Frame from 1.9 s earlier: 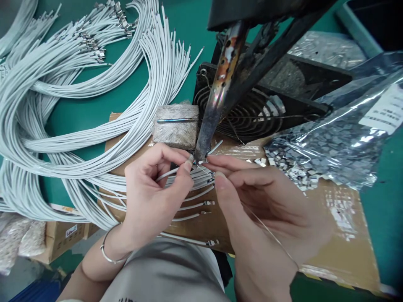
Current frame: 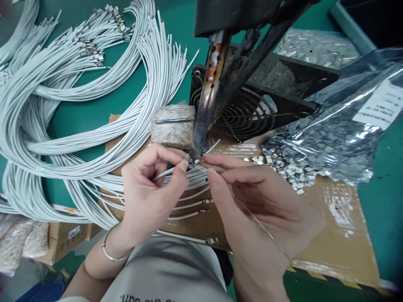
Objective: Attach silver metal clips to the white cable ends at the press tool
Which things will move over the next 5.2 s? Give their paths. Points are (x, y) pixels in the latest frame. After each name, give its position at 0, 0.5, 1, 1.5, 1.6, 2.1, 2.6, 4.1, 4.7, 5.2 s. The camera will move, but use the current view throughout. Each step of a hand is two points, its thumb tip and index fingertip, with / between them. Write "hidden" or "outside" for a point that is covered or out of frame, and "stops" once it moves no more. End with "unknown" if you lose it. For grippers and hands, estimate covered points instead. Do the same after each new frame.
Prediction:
white cable with metal clip: (167, 172) (167, 173) (168, 173) (167, 173) (167, 173) (168, 174) (167, 174) (168, 175) (166, 174) (170, 188)
thin solder wire: (259, 224) (260, 225) (260, 224) (260, 224) (260, 224) (261, 225) (260, 227) (254, 224) (248, 222) (258, 229)
left hand: (185, 164)/(184, 169) (185, 166)/(186, 169) (185, 167)/(186, 171) (184, 165)/(185, 170) (184, 165)/(185, 170) (185, 165)/(184, 172) (184, 164)/(185, 171) (186, 166)/(186, 172) (183, 167)/(184, 174) (186, 181)/(186, 189)
right hand: (209, 175)/(213, 180) (208, 173)/(212, 180) (207, 174)/(212, 181) (207, 174)/(210, 180) (207, 175)/(211, 181) (207, 175)/(209, 179) (206, 172)/(208, 179) (206, 176)/(207, 178) (207, 174)/(204, 178) (346, 186)/(300, 197)

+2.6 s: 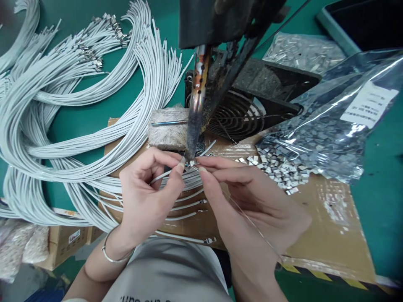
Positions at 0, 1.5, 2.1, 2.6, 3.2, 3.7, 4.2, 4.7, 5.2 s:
white cable with metal clip: (164, 175) (165, 176) (163, 175) (167, 188) (188, 220) (170, 247) (155, 260) hidden hidden
thin solder wire: (251, 223) (246, 221) (240, 219) (252, 226) outside outside (389, 256) (373, 248) (357, 231)
bunch of white cables with clips: (185, 216) (185, 216) (185, 216) (185, 216) (193, 221) (185, 259) (165, 268) (170, 252) (170, 252)
pair of white cables: hidden hidden hidden hidden hidden hidden hidden (145, 192) (173, 207)
left hand: (180, 166)/(181, 172) (182, 167)/(182, 173) (180, 168)/(181, 175) (183, 182)/(183, 189) (179, 223)/(191, 226) (160, 243)/(167, 238) (148, 245)/(154, 252) (142, 202)/(138, 191) (144, 209)/(149, 212)
right hand: (200, 172)/(202, 178) (201, 176)/(201, 178) (202, 175)/(199, 178) (330, 183)/(289, 195) outside/(327, 194) outside/(323, 209) outside/(330, 212) outside/(339, 234) outside/(327, 225)

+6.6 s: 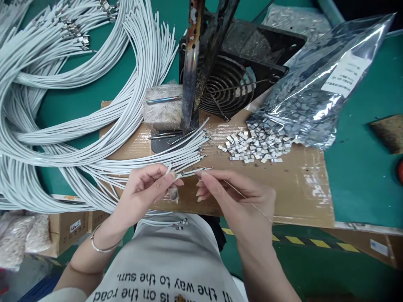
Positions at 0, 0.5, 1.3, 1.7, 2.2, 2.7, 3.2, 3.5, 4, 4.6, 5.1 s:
thin solder wire: (249, 201) (235, 204) (239, 203) (236, 199) (226, 230) (247, 195) (246, 192) (246, 200) (250, 194) (247, 196) (251, 209)
pair of white cables: (165, 178) (166, 180) (163, 184) (165, 185) (161, 174) (161, 172) (163, 174) (165, 176) (165, 176) (166, 175) (161, 165)
small silver metal clip: (200, 174) (185, 179) (185, 187) (186, 178) (183, 173) (192, 171) (192, 173) (191, 175) (193, 174) (192, 174) (187, 161)
left hand: (176, 171)/(177, 186) (186, 183)/(170, 187) (187, 191)/(173, 194) (182, 177)/(172, 189) (182, 171)/(179, 178) (182, 170)/(178, 177) (181, 174)/(180, 180) (181, 177)/(180, 181) (183, 177)/(182, 181) (184, 174)/(183, 179) (183, 162)/(180, 167)
right hand: (202, 177)/(200, 177) (187, 181)/(182, 175) (185, 189)/(186, 195) (184, 179)/(187, 185) (188, 182)/(175, 176) (201, 170)/(200, 172) (198, 170)/(199, 170) (196, 173)/(193, 173) (197, 171)/(196, 169) (196, 172)/(193, 169) (221, 167)/(213, 165)

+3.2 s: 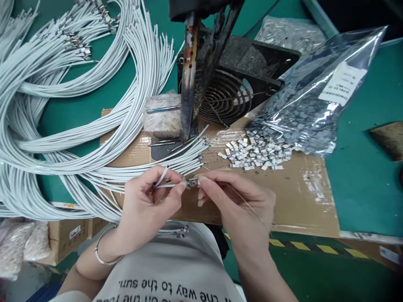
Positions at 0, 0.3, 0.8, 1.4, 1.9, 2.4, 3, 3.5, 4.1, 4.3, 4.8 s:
thin solder wire: (247, 204) (247, 212) (251, 206) (248, 209) (253, 221) (237, 207) (237, 202) (237, 194) (238, 190) stops
pair of white cables: (164, 183) (166, 185) (166, 185) (166, 184) (161, 174) (158, 166) (159, 163) (159, 156) (157, 152) stops
small silver metal clip: (193, 182) (191, 185) (193, 183) (192, 184) (187, 170) (185, 157) (186, 154) (186, 147) stops
left hand: (181, 183)/(180, 189) (181, 186)/(180, 190) (184, 186)/(182, 191) (184, 183)/(183, 189) (183, 171)/(180, 176) (176, 160)/(176, 165) (176, 157)/(177, 162) (178, 152)/(179, 156) (176, 146)/(178, 150) stops
right hand: (198, 180)/(199, 180) (196, 182)/(193, 184) (197, 180)/(196, 180) (197, 181)/(193, 179) (221, 177)/(214, 174) (198, 178)/(205, 183) (197, 172)/(205, 179) (198, 165)/(206, 171) (201, 159)/(206, 167) stops

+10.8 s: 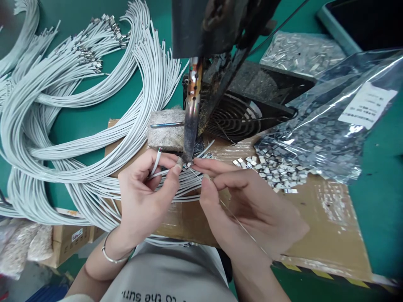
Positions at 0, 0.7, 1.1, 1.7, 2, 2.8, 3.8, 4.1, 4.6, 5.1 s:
thin solder wire: (242, 226) (241, 226) (242, 226) (242, 225) (242, 226) (242, 225) (238, 220) (238, 221) (248, 224) (239, 257)
pair of white cables: (158, 172) (158, 172) (159, 172) (160, 172) (160, 172) (160, 173) (160, 172) (161, 173) (161, 188) (161, 224)
small silver metal clip: (188, 164) (188, 164) (189, 165) (189, 165) (189, 165) (190, 166) (190, 166) (189, 166) (192, 183) (190, 217)
left hand: (179, 165)/(180, 171) (179, 164)/(180, 171) (179, 166)/(180, 172) (179, 167)/(179, 173) (179, 166)/(180, 174) (181, 166)/(180, 174) (180, 166)/(180, 173) (181, 166)/(181, 175) (183, 183)/(182, 190) (180, 220)/(180, 230)
right hand: (201, 182)/(205, 191) (200, 183)/(204, 191) (200, 183)/(206, 192) (200, 183)/(204, 190) (200, 183)/(203, 189) (199, 183)/(203, 190) (197, 182)/(199, 184) (199, 181)/(199, 187) (215, 181)/(212, 180) (198, 207)/(199, 232)

